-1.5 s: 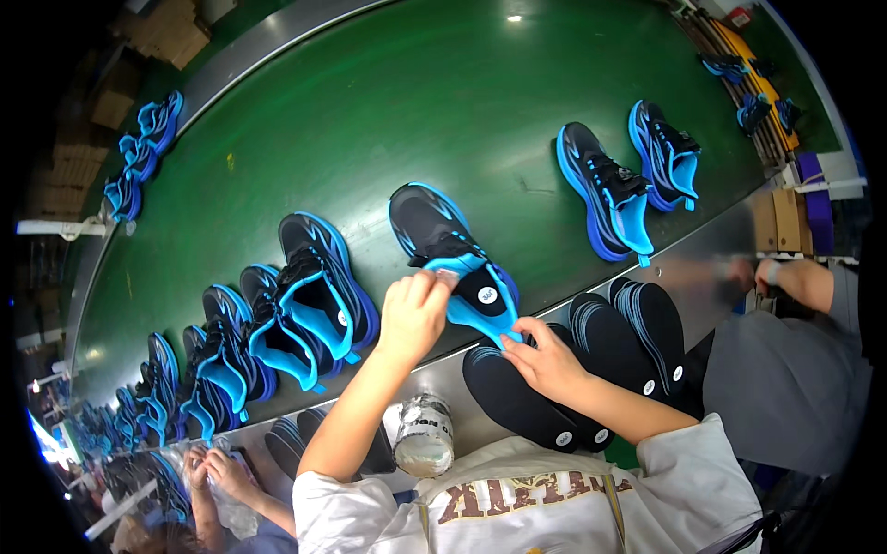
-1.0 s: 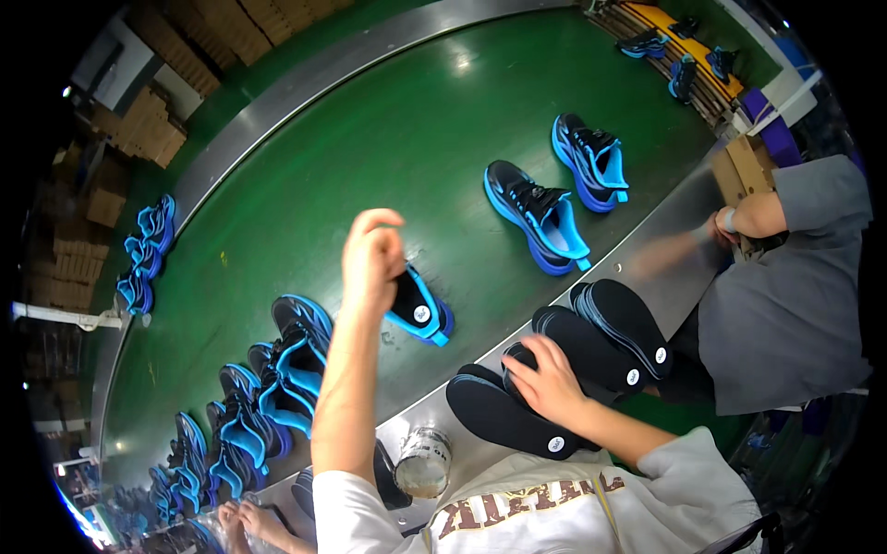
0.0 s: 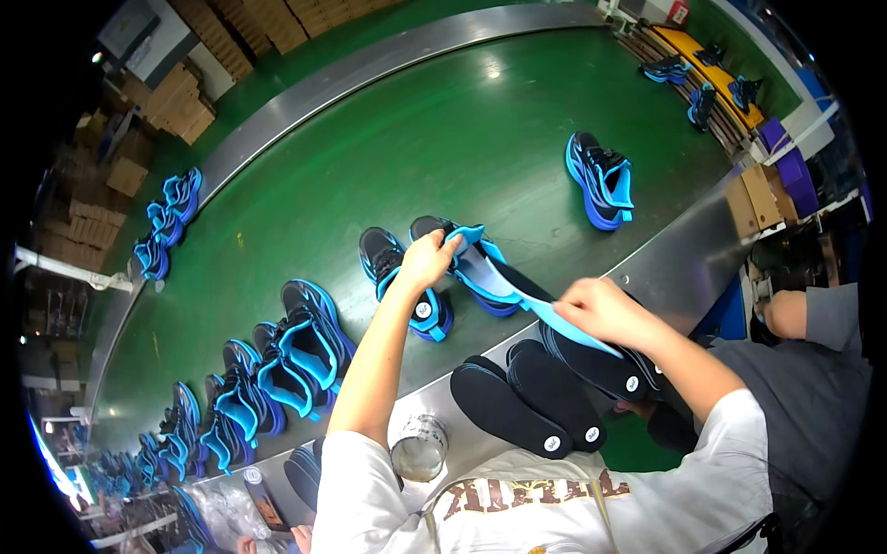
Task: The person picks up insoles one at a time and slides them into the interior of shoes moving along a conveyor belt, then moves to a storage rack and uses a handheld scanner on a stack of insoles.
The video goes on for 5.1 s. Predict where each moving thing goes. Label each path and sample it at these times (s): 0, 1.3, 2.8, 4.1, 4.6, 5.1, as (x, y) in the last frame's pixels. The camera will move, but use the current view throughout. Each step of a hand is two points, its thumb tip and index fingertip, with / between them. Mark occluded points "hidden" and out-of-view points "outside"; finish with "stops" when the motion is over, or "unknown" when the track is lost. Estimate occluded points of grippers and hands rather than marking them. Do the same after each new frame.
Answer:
black and blue sneaker: (599, 180) (599, 180) (599, 180) (599, 180) (503, 232) (508, 243)
black insole with blue underside: (547, 310) (477, 270) (479, 276) (479, 276) hidden hidden
black insole with blue underside: hidden hidden hidden (595, 361) (603, 274) (524, 246)
left hand: (463, 235)/(445, 248) (457, 239)/(446, 254) (425, 254)/(426, 247) (483, 414)/(476, 400) (518, 225)/(508, 190) (501, 201)/(484, 203)
right hand: (563, 310)/(572, 315) (488, 285)/(493, 281) (519, 315)/(513, 290) (564, 420)/(571, 384) (634, 311)/(636, 282) (547, 261)/(550, 261)

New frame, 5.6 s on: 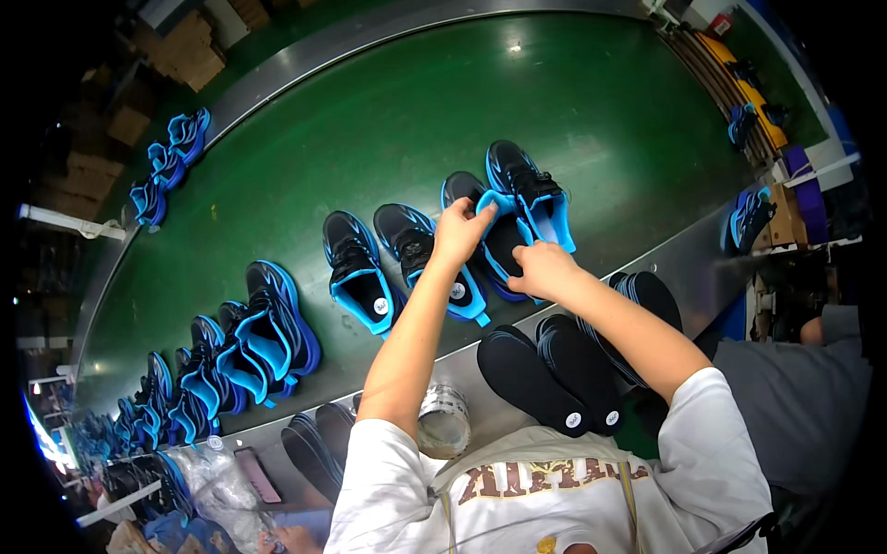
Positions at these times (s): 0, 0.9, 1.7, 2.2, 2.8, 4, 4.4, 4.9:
black and blue sneaker: (529, 197) (529, 197) (529, 197) (529, 197) (529, 197) (535, 209) (552, 218) (545, 216)
black insole with blue underside: hidden hidden hidden hidden hidden (621, 337) (668, 288) (563, 215)
left hand: (491, 206)/(480, 211) (495, 214)/(474, 208) (508, 220)/(489, 202) (487, 206)/(463, 185) (474, 220)/(474, 209) (549, 191)/(535, 159) (553, 176)/(534, 188) (551, 182)/(543, 194)
right hand: (513, 280)/(523, 267) (503, 266)/(504, 259) (475, 253)/(467, 237) (505, 288)/(526, 281) (537, 305)/(532, 279) (621, 385)/(632, 349) (672, 322)/(667, 312) (565, 231)/(564, 227)

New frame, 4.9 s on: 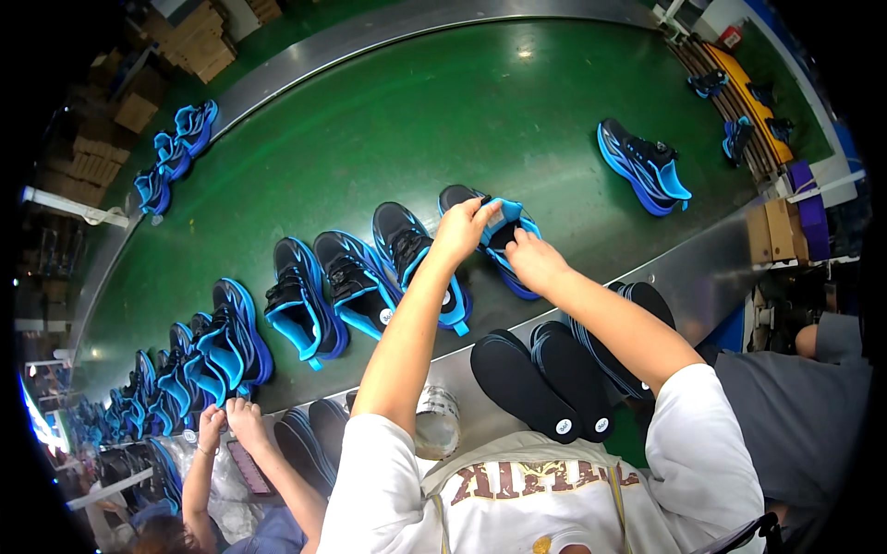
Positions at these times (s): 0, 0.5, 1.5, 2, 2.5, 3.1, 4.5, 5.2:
black and blue sneaker: (492, 240) (493, 238) (501, 241) (495, 240) (484, 239) (493, 240) (467, 242) (467, 242)
black and blue sneaker: (642, 166) (642, 166) (642, 166) (642, 166) (642, 166) (590, 188) (534, 232) (526, 230)
left hand: (495, 204)/(489, 217) (493, 204)/(483, 225) (485, 204)/(471, 198) (494, 243)/(487, 227) (460, 221)/(453, 208) (464, 221)/(456, 223) (530, 189)/(514, 206) (529, 200)/(515, 217)
right hand: (513, 256)/(514, 251) (533, 272)/(532, 266) (524, 277)/(529, 271) (549, 303)/(550, 292) (545, 275)/(546, 252) (597, 236)/(602, 229) (558, 250)/(559, 248) (548, 261)/(546, 257)

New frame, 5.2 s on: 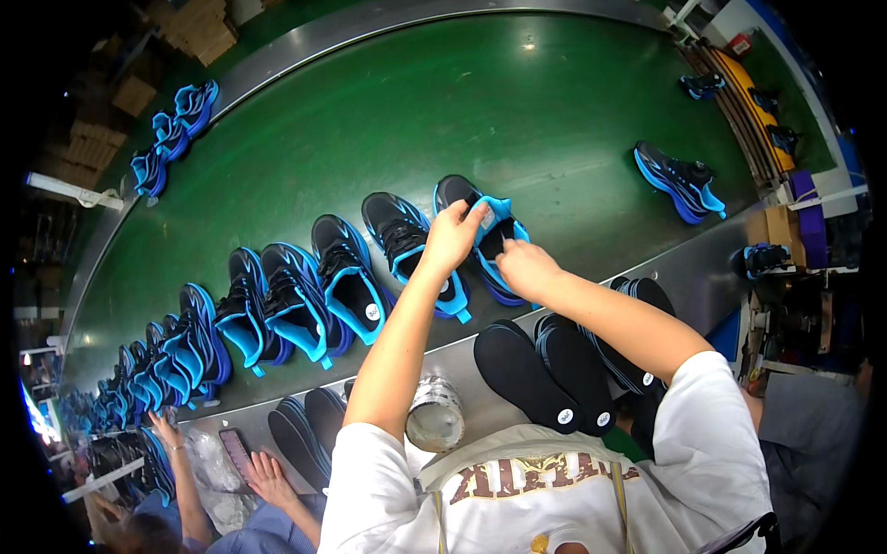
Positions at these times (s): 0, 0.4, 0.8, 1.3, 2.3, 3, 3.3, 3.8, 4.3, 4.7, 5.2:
black and blue sneaker: (482, 238) (484, 241) (486, 244) (491, 239) (482, 232) (477, 233) (462, 227) stops
black and blue sneaker: (676, 181) (676, 181) (676, 181) (676, 181) (668, 187) (512, 214) (512, 214) (512, 214) (521, 226) (521, 232) (510, 226)
black insole with blue underside: hidden hidden hidden hidden (600, 357) (600, 357) (600, 350) (622, 335) (600, 261) (540, 233) (529, 231)
left hand: (484, 206)/(470, 224) (482, 210)/(469, 230) (473, 207)/(463, 194) (489, 243)/(482, 220) (450, 218)/(439, 192) (446, 205)/(437, 208) (475, 243)/(464, 245) (472, 227)/(467, 225) (519, 184)/(501, 192) (522, 203)/(505, 209) (518, 205)/(501, 215)
right hand: (508, 273)/(507, 268) (501, 271)/(499, 265) (505, 284)/(512, 277) (533, 315)/(537, 303) (692, 221)/(699, 208) (570, 316)/(572, 288) (604, 386)/(615, 355) (648, 369)/(649, 348) (604, 255)/(611, 261) (544, 256)/(549, 242) (536, 254)/(537, 252)

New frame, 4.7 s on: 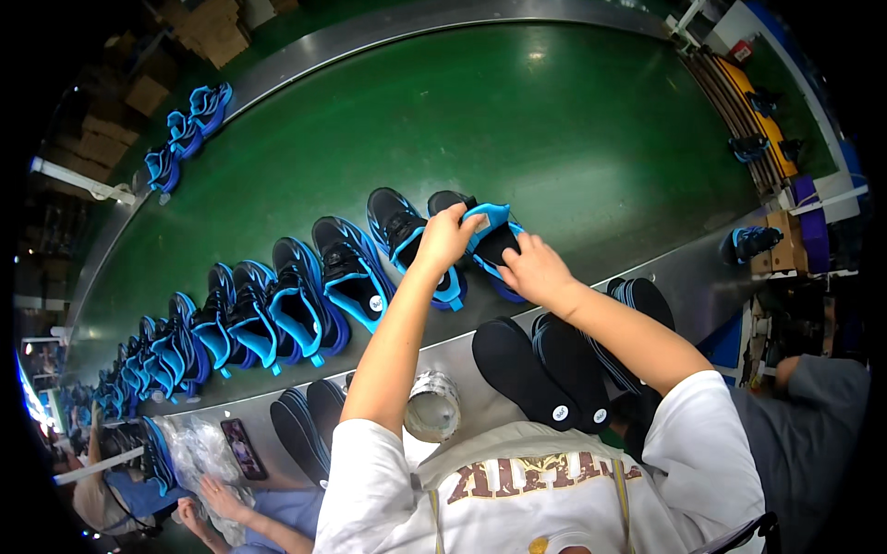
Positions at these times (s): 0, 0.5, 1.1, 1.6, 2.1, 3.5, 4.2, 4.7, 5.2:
black and blue sneaker: (482, 247) (475, 240) (476, 250) (476, 251) (481, 243) (478, 245) (441, 239) stops
black and blue sneaker: hidden (648, 170) (648, 170) (648, 170) (648, 170) (648, 170) (597, 188) (538, 218) (524, 214)
black insole with blue underside: hidden hidden hidden hidden hidden hidden hidden (642, 327) (628, 288)
left hand: (480, 217)/(465, 222) (478, 219)/(462, 229) (473, 228)/(459, 232) (472, 228)/(460, 232) (489, 224)/(478, 208) (458, 237)/(458, 220) (494, 386)/(487, 376) (498, 381)/(503, 370) (535, 217)/(515, 178)
right hand: (505, 272)/(513, 258) (502, 269)/(504, 267) (488, 273)/(497, 266) (503, 280)/(497, 269) (478, 253)/(468, 246) (546, 329)/(538, 298) (604, 226)/(607, 219) (567, 397)/(580, 368) (644, 317)/(650, 294)

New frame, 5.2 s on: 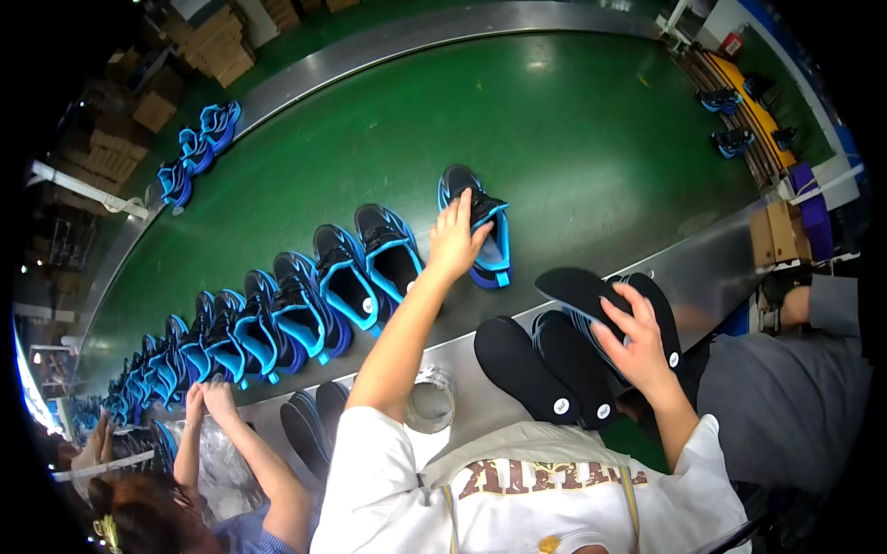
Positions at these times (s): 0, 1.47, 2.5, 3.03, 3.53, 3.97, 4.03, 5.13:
black and blue sneaker: (475, 226) (486, 234) (484, 230) (482, 235) (476, 219) (469, 238) (467, 242) (470, 250)
black insole with blue underside: (589, 298) (496, 235) (495, 245) (505, 254) (502, 265) (500, 274) (502, 276) hidden
left hand: (488, 228)/(464, 190) (474, 198)/(471, 214) (474, 211)/(467, 193) (484, 251)/(482, 239) (498, 265)/(513, 246) (477, 282)/(491, 259) (477, 284)/(491, 262) (493, 295)/(492, 294)
right hand: (600, 328)/(605, 302) (497, 254)/(497, 254) (502, 282)/(520, 280) (528, 314)/(531, 301) (517, 290)/(518, 277) (514, 294)/(519, 286) (516, 294)/(521, 286) (570, 269)/(572, 241)

